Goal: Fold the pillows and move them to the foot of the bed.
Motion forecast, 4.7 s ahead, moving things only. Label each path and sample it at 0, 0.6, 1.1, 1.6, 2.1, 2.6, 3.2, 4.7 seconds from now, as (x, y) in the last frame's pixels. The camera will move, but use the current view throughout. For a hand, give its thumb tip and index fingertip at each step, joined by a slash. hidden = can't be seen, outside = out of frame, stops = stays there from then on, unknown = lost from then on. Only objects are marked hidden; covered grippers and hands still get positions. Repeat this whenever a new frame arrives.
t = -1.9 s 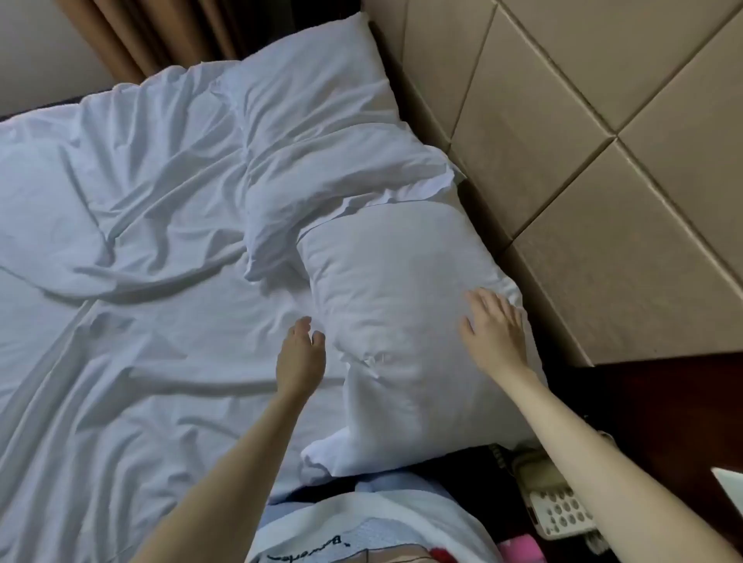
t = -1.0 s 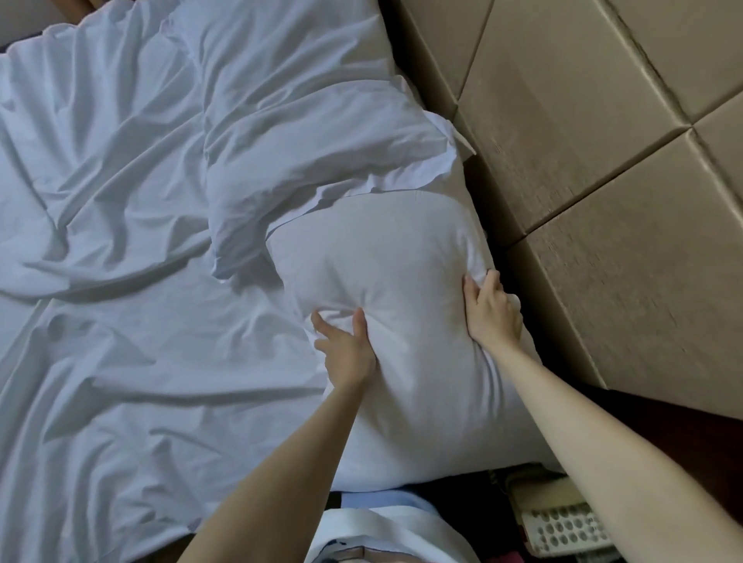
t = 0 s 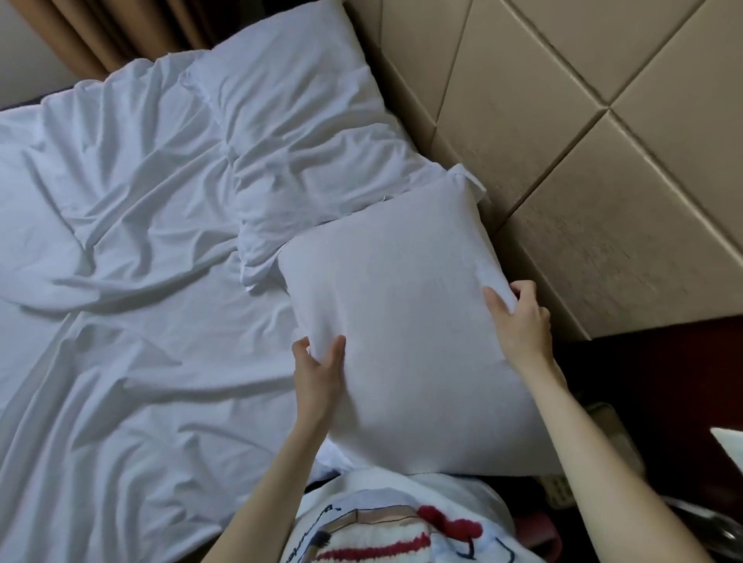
white pillow: (412, 331) (235, 447) outside outside outside outside outside outside
left hand: (340, 339)/(318, 339) (94, 473)/(88, 459) outside outside outside outside outside outside
right hand: (488, 289)/(505, 293) (318, 420)/(349, 417) (66, 561)/(120, 526) (12, 525)/(66, 493) outside outside outside outside

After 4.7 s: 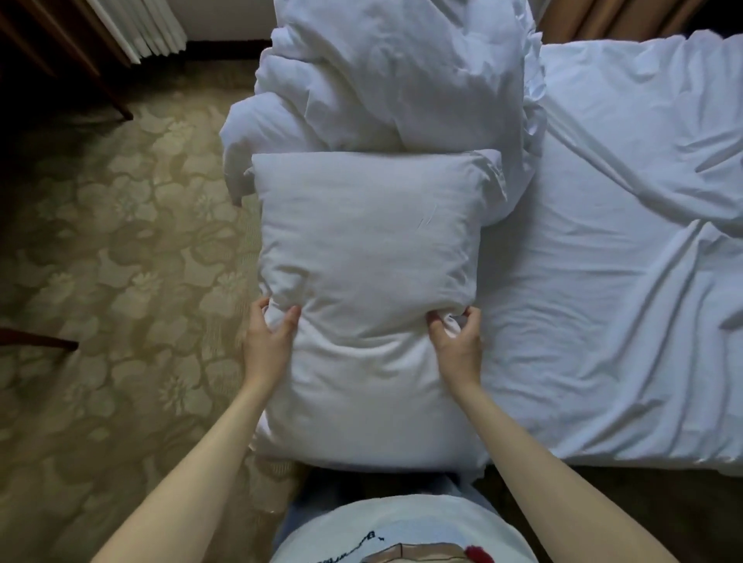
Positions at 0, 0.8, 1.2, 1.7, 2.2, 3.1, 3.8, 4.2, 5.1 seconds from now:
white pillow: (369, 313) (374, 304) (370, 280) (370, 298) (362, 302) (362, 302) (362, 302) (362, 302) hidden
left hand: (296, 307)/(275, 298) (324, 207)/(288, 212) (282, 172)/(250, 174) (297, 233)/(257, 205) (349, 333)/(350, 309) (626, 395)/(609, 367) outside outside outside
right hand: (431, 316)/(453, 316) (435, 217)/(464, 232) (456, 193)/(482, 197) (420, 242)/(462, 228) (448, 347)/(457, 325) outside outside outside outside

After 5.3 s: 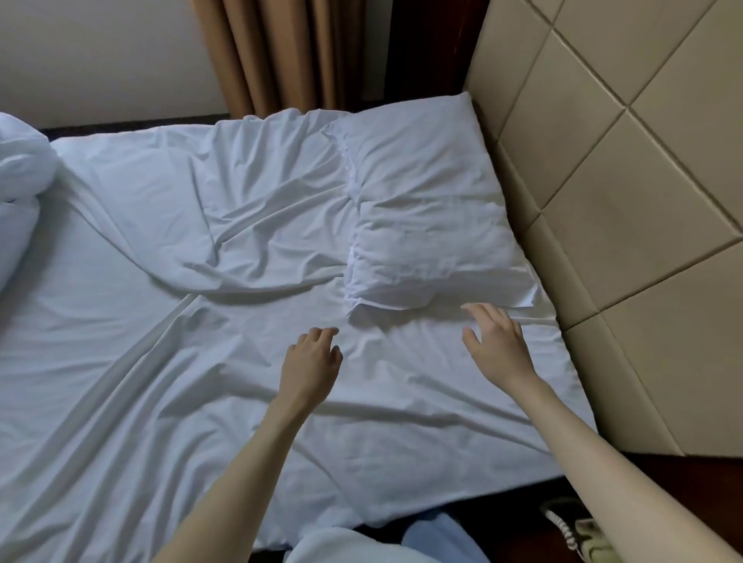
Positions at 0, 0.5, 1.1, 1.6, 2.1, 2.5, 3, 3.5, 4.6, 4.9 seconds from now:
white pillow with frilled edge: (427, 203) (427, 203) (427, 203) (429, 207) (437, 201) (446, 174) (453, 238) (442, 368) outside outside
left hand: (334, 347)/(333, 328) (368, 259)/(359, 247) (380, 170)/(371, 163) (389, 170)/(365, 165) (391, 143)/(370, 142) (380, 81)/(359, 84) (366, 117)/(338, 113) (332, 285)/(313, 274) outside outside
right hand: (470, 327)/(464, 309) (512, 232)/(505, 219) (490, 163)/(494, 151) (464, 160)/(482, 155) (478, 134)/(490, 128) (504, 84)/(521, 77) (553, 120)/(572, 106) (537, 268)/(546, 257) (329, 532)/(358, 493) (242, 520)/(277, 480)

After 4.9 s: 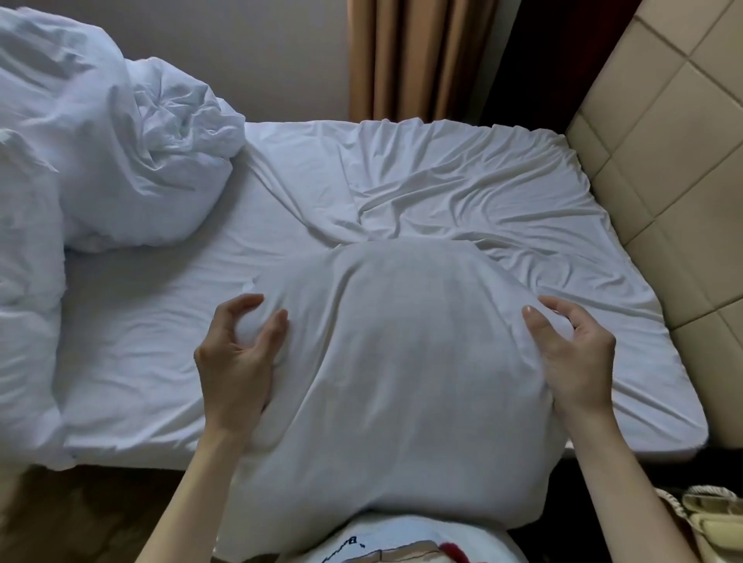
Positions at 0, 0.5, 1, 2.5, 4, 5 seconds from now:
white pillow with frilled edge: (401, 381) (324, 331) (170, 330) outside outside outside
left hand: (280, 313)/(261, 299) (205, 259)/(190, 247) (21, 206)/(17, 196) outside outside outside
right hand: (526, 307)/(536, 298) (430, 251)/(439, 246) (275, 217)/(293, 215) outside outside outside

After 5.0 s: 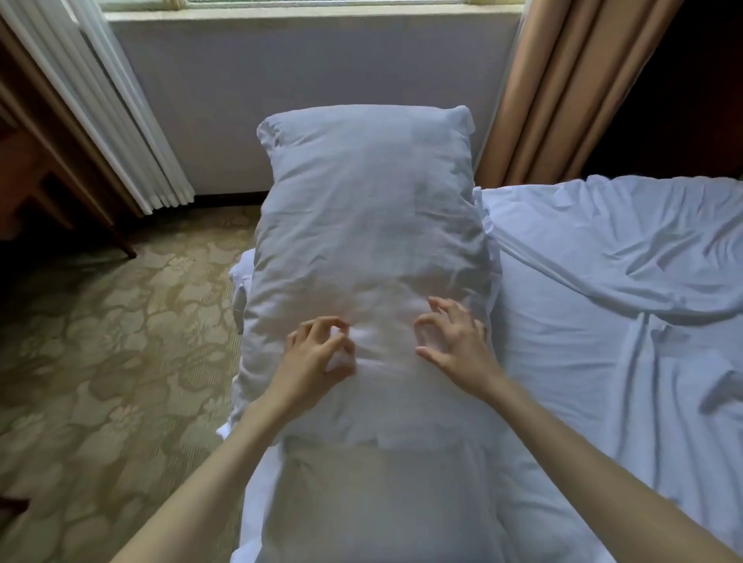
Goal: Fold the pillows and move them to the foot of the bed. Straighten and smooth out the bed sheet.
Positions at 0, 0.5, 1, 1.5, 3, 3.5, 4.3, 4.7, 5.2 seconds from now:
white bed sheet: (639, 325) (639, 325) (639, 325) (639, 325) (639, 325) (639, 325) (639, 325) (639, 325) outside
left hand: (351, 374)/(350, 352) (378, 350)/(379, 332) (433, 442)/(431, 423) (589, 531)/(559, 501) outside outside outside outside outside
right hand: (417, 347)/(417, 324) (472, 345)/(470, 325) (557, 442)/(550, 416) outside/(740, 495) outside outside outside outside outside

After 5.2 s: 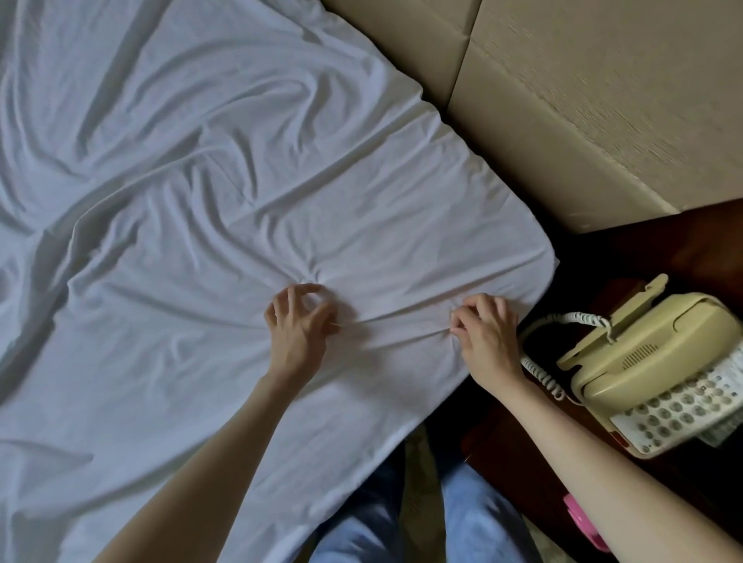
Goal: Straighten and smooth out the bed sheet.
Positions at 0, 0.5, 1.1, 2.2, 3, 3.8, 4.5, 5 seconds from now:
white bed sheet: (174, 284) (183, 283) (188, 276) (238, 234) (269, 203) (298, 192) (267, 191) (259, 183)
left hand: (329, 330)/(328, 317) (335, 322)/(332, 312) (383, 300)/(384, 293) (435, 239)/(447, 189) (431, 222)/(429, 207) (457, 197)/(448, 192) (416, 178)/(415, 176) (440, 135)/(435, 133)
right hand: (459, 336)/(459, 330) (479, 339)/(478, 336) (549, 322)/(544, 319) (548, 298)/(565, 252) (552, 262)/(557, 269) (633, 251)/(634, 256) (534, 291)/(543, 294) (536, 289)/(540, 304)

